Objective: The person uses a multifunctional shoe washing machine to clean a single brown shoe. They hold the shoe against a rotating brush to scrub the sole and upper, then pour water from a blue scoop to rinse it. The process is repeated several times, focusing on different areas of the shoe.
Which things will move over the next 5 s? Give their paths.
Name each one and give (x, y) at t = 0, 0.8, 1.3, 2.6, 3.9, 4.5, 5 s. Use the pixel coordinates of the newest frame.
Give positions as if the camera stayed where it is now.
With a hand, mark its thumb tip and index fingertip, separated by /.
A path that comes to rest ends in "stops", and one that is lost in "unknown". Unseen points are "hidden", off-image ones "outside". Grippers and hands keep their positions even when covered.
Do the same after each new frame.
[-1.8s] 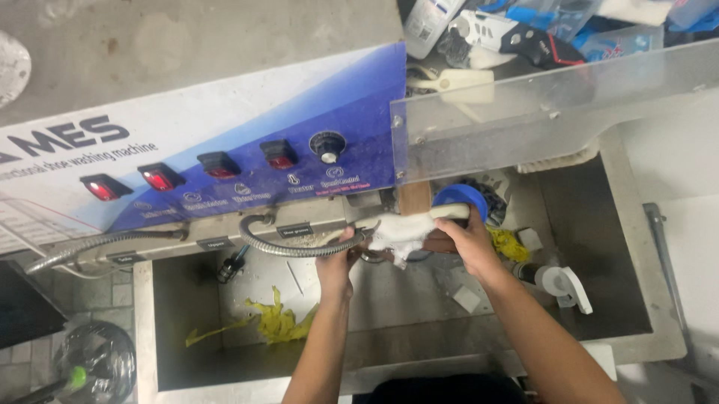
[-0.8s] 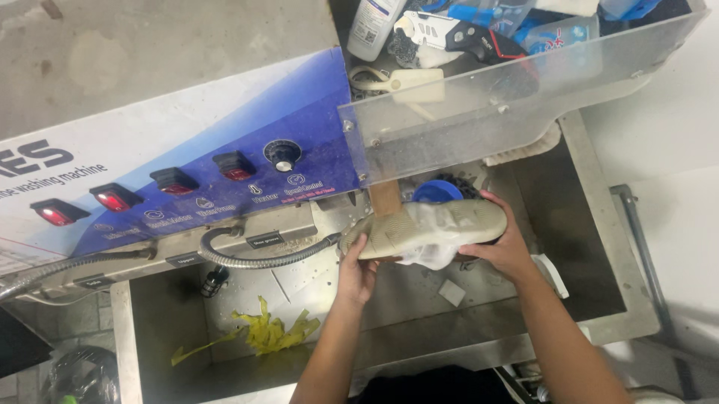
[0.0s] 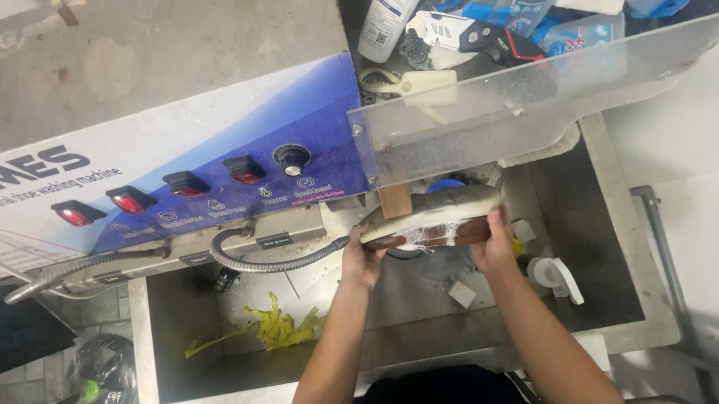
brown shoe with white sole: (433, 220) (431, 206) (429, 222) (398, 253) (397, 233) (399, 240) (393, 239)
left hand: (365, 224)/(379, 221) (365, 213)/(370, 208) (362, 234)/(359, 217) (350, 287)/(333, 253) (339, 261)/(347, 248) stops
right hand: (492, 210)/(487, 195) (426, 211)/(427, 204) (429, 235)/(424, 226) (443, 260)/(445, 222) (421, 223)/(426, 199) (424, 238)/(430, 204) (417, 228)/(422, 198)

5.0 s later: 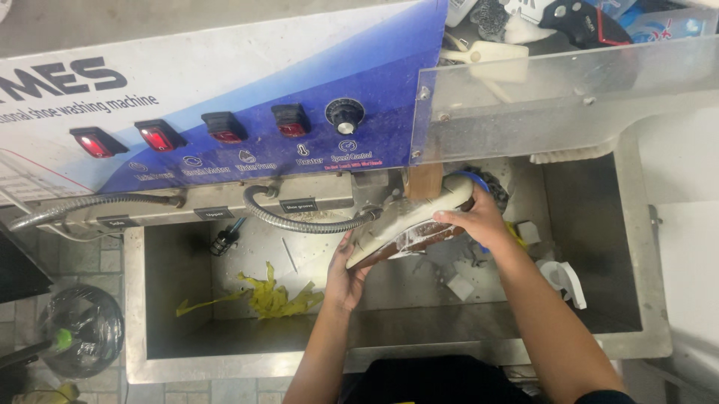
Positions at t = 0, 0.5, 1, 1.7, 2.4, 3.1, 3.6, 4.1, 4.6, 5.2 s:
brown shoe with white sole: (410, 223) (396, 231) (397, 232) (395, 235) (386, 235) (373, 234) (393, 239) (418, 233) (433, 214) (435, 213)
left hand: (348, 243)/(354, 226) (337, 250)/(341, 237) (359, 253)/(346, 238) (357, 266)/(341, 237) (345, 253)/(328, 235) (336, 248)/(305, 226) (356, 285)/(322, 227) (378, 273)/(347, 215) (387, 229)/(368, 201) (386, 230)/(364, 211)
right hand: (438, 215)/(445, 185) (420, 223)/(425, 194) (423, 218)/(429, 193) (420, 235)/(430, 198) (414, 224)/(418, 200) (409, 218)/(411, 200) (431, 261)/(448, 203) (458, 247)/(478, 201) (463, 216)/(491, 177) (469, 214)/(504, 175)

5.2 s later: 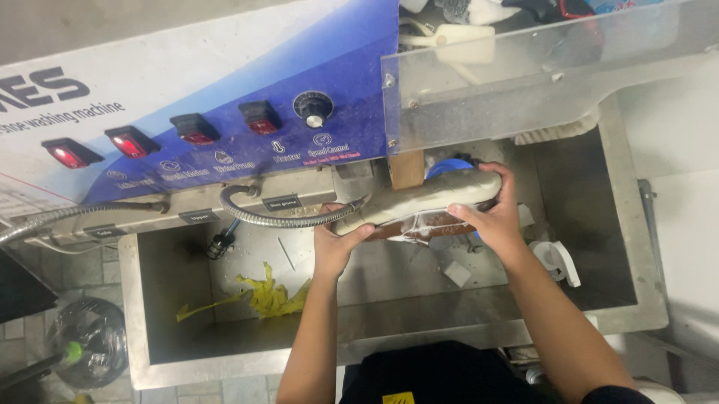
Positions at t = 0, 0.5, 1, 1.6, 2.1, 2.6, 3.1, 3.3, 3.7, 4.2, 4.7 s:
brown shoe with white sole: (418, 206) (413, 209) (430, 222) (435, 202) (438, 206) (442, 210) (447, 209) (458, 215) (452, 224) (423, 265) (409, 256)
left hand: (370, 226)/(349, 209) (367, 227)/(349, 214) (387, 255)/(362, 223) (390, 208)/(364, 196) (391, 212)/(358, 197) (398, 210)/(364, 197) (403, 209)/(367, 194) (411, 221)/(373, 201) (404, 257)/(368, 222) (394, 248)/(375, 227) (395, 245)/(378, 212)
right hand: (452, 206)/(483, 165) (443, 210)/(470, 172) (465, 233)/(499, 188) (467, 201)/(496, 172) (472, 209)/(505, 181) (478, 211)/(510, 187) (485, 212)/(519, 187) (497, 221)/(536, 193) (494, 239)/(535, 201) (474, 274)/(485, 211) (412, 247)/(407, 225)

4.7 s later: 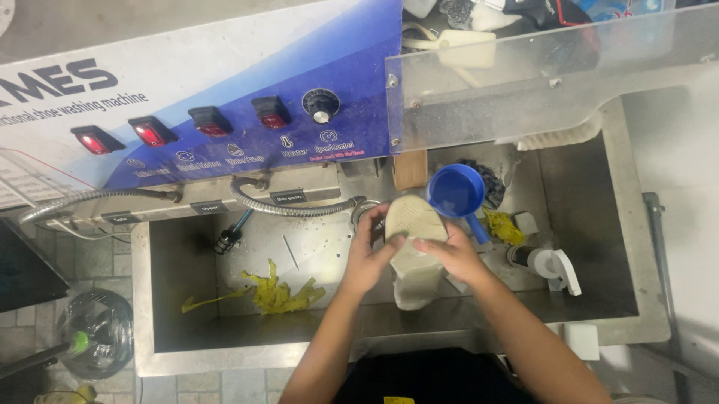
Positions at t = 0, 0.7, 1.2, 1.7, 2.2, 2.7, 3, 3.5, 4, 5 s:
brown shoe with white sole: (416, 251) (410, 239) (406, 253) (412, 249) (422, 250) (416, 255) (413, 261) (430, 265) (430, 239) (463, 252)
left hand: (402, 238)/(386, 206) (405, 199)/(403, 191) (399, 217)/(397, 207) (410, 220)/(399, 198) (421, 213)/(408, 199) (413, 223)/(397, 199) (411, 235)/(393, 206) (430, 247)/(417, 218) (443, 249)/(420, 218) (460, 258)/(407, 193)
right hand: (418, 243)/(415, 221) (417, 206)/(411, 193) (413, 223)/(409, 201) (417, 227)/(419, 190) (430, 220)/(429, 190) (422, 229)/(422, 195) (420, 241)/(420, 200) (438, 254)/(443, 208) (435, 260)/(445, 217) (524, 269)/(504, 256)

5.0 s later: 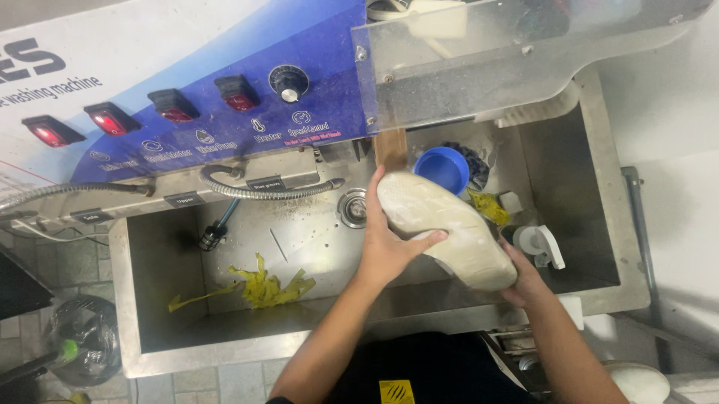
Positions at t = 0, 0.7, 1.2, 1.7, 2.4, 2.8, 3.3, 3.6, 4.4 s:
brown shoe with white sole: (446, 231) (450, 240) (403, 251) (401, 243) (388, 243) (381, 238) (385, 237) (391, 222) (392, 240)
left hand: (439, 234)/(384, 173) (407, 265)/(375, 242) (361, 259)/(365, 252) (364, 275)/(359, 244) (384, 245)/(376, 232) (371, 217)/(380, 216) (378, 193)/(376, 184) (370, 177)/(368, 168) (379, 220)/(376, 200)
right hand: (508, 246)/(489, 235) (500, 234)/(492, 192) (446, 238)/(448, 210) (453, 217)/(443, 202) (397, 268)/(408, 221) (388, 262)/(398, 213) (391, 214)/(391, 200) (393, 197)/(391, 178) (400, 246)/(408, 195)

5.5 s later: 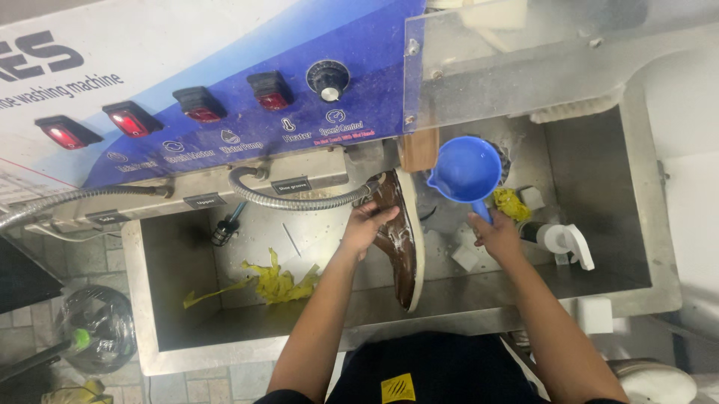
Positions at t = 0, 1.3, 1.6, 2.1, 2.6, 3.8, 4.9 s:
brown shoe with white sole: (398, 237) (416, 245) (416, 245) (418, 242) (418, 241) (408, 231) (408, 216)
blue plastic scoop: (466, 171) (483, 198) (479, 201) (471, 201) (474, 201) (473, 180) (458, 170)
left hand: (395, 212)/(396, 206) (410, 204)/(413, 199) (410, 202)/(413, 197) (408, 200)/(411, 192) (408, 199)/(412, 190) (399, 199)/(402, 193) (393, 174)/(391, 169)
right hand: (471, 214)/(472, 221) (526, 247)/(525, 229) (540, 252)/(537, 237) (516, 226)/(528, 216) (488, 229)/(511, 215) (498, 202)/(509, 200) (417, 197)/(408, 178)

